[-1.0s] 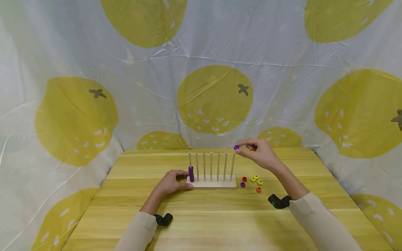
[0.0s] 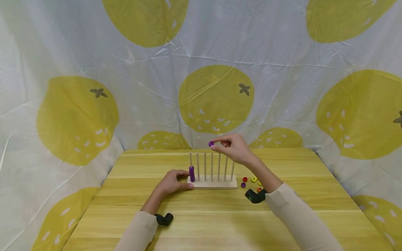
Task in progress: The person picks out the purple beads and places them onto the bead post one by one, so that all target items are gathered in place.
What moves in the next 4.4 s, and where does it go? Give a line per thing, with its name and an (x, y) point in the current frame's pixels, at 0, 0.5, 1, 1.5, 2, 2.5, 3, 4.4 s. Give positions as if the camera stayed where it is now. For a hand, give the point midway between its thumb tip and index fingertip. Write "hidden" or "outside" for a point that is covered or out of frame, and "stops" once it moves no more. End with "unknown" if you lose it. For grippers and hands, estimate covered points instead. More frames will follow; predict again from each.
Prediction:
purple bead: (211, 144) (198, 147) (191, 149) (190, 152) (191, 165) stops
right hand: (206, 145) (193, 149) (186, 151) (185, 154) (186, 154) (189, 153) (203, 149) (241, 166)

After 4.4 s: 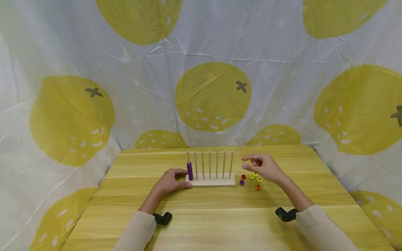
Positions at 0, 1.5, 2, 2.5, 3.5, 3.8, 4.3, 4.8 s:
purple bead: (241, 183) (241, 183) (241, 182) (241, 182) (247, 168) (250, 159) (245, 149) (232, 143)
right hand: (238, 164) (238, 182) (237, 184) (237, 185) (243, 170) (246, 162) (241, 152) (229, 146)

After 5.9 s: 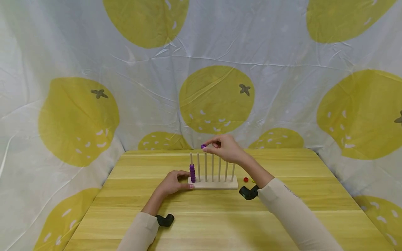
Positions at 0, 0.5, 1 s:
purple bead: (203, 146) (194, 149) (191, 151)
right hand: (199, 149) (189, 152) (186, 154)

